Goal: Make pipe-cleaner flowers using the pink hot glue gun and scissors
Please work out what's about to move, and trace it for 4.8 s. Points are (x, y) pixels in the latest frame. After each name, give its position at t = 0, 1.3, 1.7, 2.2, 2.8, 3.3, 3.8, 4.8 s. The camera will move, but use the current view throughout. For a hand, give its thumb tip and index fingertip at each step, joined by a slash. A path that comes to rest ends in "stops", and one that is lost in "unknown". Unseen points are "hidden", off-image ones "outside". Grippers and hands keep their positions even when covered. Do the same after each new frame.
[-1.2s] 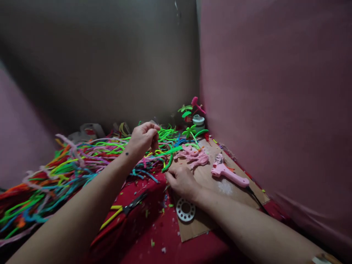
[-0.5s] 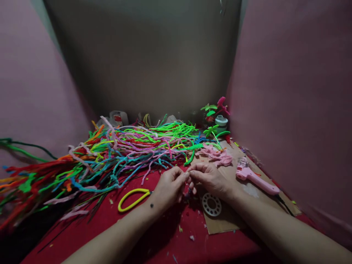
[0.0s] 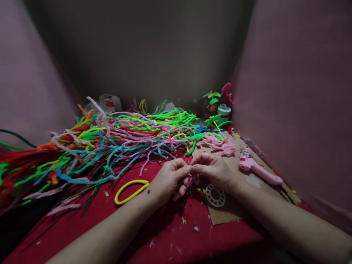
left hand: (194, 166)/(188, 173) (178, 155)/(176, 165) (182, 166)/(186, 169) (149, 155)/(152, 155) (148, 155)/(149, 159) (147, 153)/(148, 157) (157, 151)/(154, 151) (152, 161)/(153, 163)
right hand: (190, 168)/(191, 167) (191, 171)/(195, 173) (191, 163)/(195, 172) (193, 178)/(187, 180) (191, 182)/(182, 184) (191, 184)/(183, 186) (191, 177)/(184, 178) (191, 165)/(193, 166)

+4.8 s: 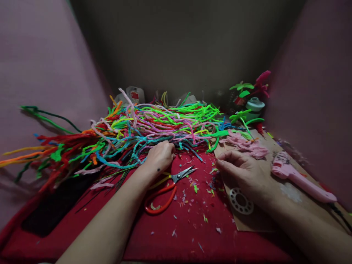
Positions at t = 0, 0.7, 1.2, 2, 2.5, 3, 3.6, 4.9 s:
cream flower stamen bunch: hidden (228, 158) (229, 159) (233, 148) (233, 147) (232, 148) (234, 148) (236, 150)
thin dark floral wire: hidden (178, 142) (211, 164) (209, 158) (210, 160) (210, 160) (209, 160) (210, 163)
left hand: (173, 153)/(174, 155) (184, 135)/(180, 135) (213, 165)/(210, 169) (207, 161)/(209, 165) (207, 163)/(210, 165) (206, 163)/(209, 165) (205, 163)/(209, 166) (204, 168)/(211, 170)
right hand: (217, 162)/(219, 164) (221, 160)/(224, 158) (221, 161)/(224, 160) (229, 151)/(228, 152) (229, 151)/(229, 152) (228, 151)/(228, 152) (228, 151)/(228, 152) (224, 155)/(228, 154)

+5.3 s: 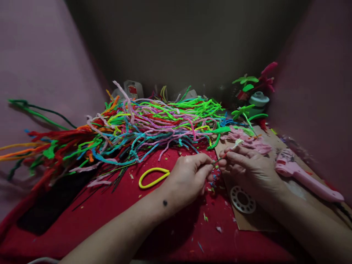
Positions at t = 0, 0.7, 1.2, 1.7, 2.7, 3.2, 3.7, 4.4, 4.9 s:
cream flower stamen bunch: (237, 144) (244, 147) (242, 145) (241, 149) (245, 149) (241, 145) (242, 146) (239, 146) (242, 143)
left hand: (214, 166)/(217, 177) (218, 167)/(220, 175) (212, 165)/(218, 170) (210, 167)/(216, 171) (213, 164)/(219, 172) (211, 167)/(217, 170) (211, 166)/(218, 174) (212, 166)/(218, 172) (208, 166)/(211, 170)
right hand: (227, 153)/(229, 152) (230, 155)/(233, 153) (230, 152)/(231, 151) (227, 155)/(230, 155) (228, 155)/(229, 154) (231, 151)/(226, 154) (228, 154)/(225, 156) (226, 155)/(222, 156) (229, 150)/(221, 153)

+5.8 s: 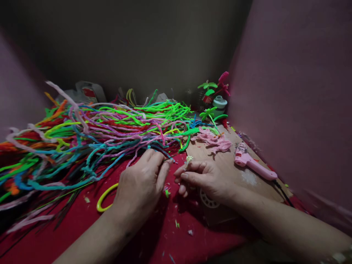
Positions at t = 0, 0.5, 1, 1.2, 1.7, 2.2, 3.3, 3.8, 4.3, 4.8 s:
cream flower stamen bunch: (189, 161) (187, 162) (189, 156) (190, 156) (192, 156) (195, 159) (195, 159) (178, 147) (180, 148) (178, 146)
thin dark floral wire: (166, 160) (167, 162) (173, 157) (178, 156) (182, 166) (186, 165) (184, 167) (171, 156) (174, 160) (170, 157)
white spool with holes: (209, 199) (209, 199) (209, 199) (209, 199) (209, 199) (209, 199) (209, 199) (212, 196) (198, 181) (175, 170)
left hand: (167, 162)/(167, 167) (171, 162)/(172, 170) (175, 162)/(177, 169) (177, 165)/(182, 163) (178, 169)/(185, 169) (182, 175)/(188, 173) (185, 171)/(189, 174) (175, 161)/(173, 167) (179, 161)/(176, 167) (172, 158)/(171, 162)
right hand: (180, 175)/(175, 177) (179, 178)/(178, 181) (182, 172)/(181, 168) (182, 171)/(182, 168) (182, 170)/(182, 170) (184, 168)/(184, 173) (187, 165)/(186, 169) (204, 210)/(200, 181) (194, 188)/(191, 156) (172, 175)/(174, 151)

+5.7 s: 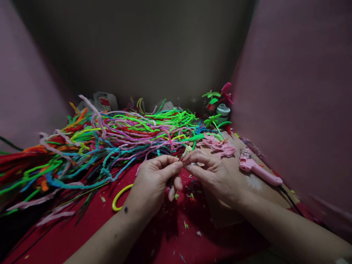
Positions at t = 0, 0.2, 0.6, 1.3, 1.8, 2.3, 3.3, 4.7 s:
cream flower stamen bunch: (188, 150) (188, 151) (188, 151) (191, 154) (193, 156) (195, 157) (196, 157) (198, 159)
thin dark floral wire: (180, 159) (181, 159) (181, 160) (186, 163) (186, 166) (188, 167) hidden (190, 164)
left hand: (184, 162)/(184, 169) (185, 162)/(184, 167) (185, 162)/(184, 169) (189, 165)/(187, 177) (190, 169)/(191, 176) (191, 171)/(195, 176) (190, 176)/(194, 164) (190, 169)/(193, 170)
right hand: (186, 165)/(184, 170) (187, 165)/(185, 169) (191, 161)/(189, 165) (189, 160)/(188, 162) (190, 163)/(188, 161) (190, 166)/(187, 164) (192, 165)/(195, 165) (194, 166)/(191, 161)

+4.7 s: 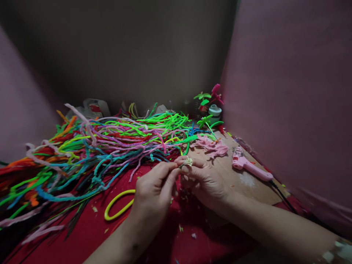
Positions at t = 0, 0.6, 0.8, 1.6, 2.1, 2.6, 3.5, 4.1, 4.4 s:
thin dark floral wire: (180, 167) (180, 170) (181, 172) (177, 168) (181, 172) (179, 168) (183, 176) (182, 172) (183, 177)
left hand: (180, 172)/(184, 173) (183, 170)/(179, 183) (185, 174)/(184, 184) (182, 172)/(180, 184) (183, 175)/(184, 186) (181, 175)/(184, 177) (185, 175)/(183, 188) (186, 176)/(183, 195) (188, 181)/(187, 192)
right hand: (184, 169)/(181, 164) (182, 170)/(178, 165) (185, 173)/(180, 169) (181, 173)/(179, 168) (184, 171)/(181, 170) (182, 170)/(180, 167) (184, 173)/(179, 172) (184, 174)/(181, 171) (184, 178)/(180, 175)

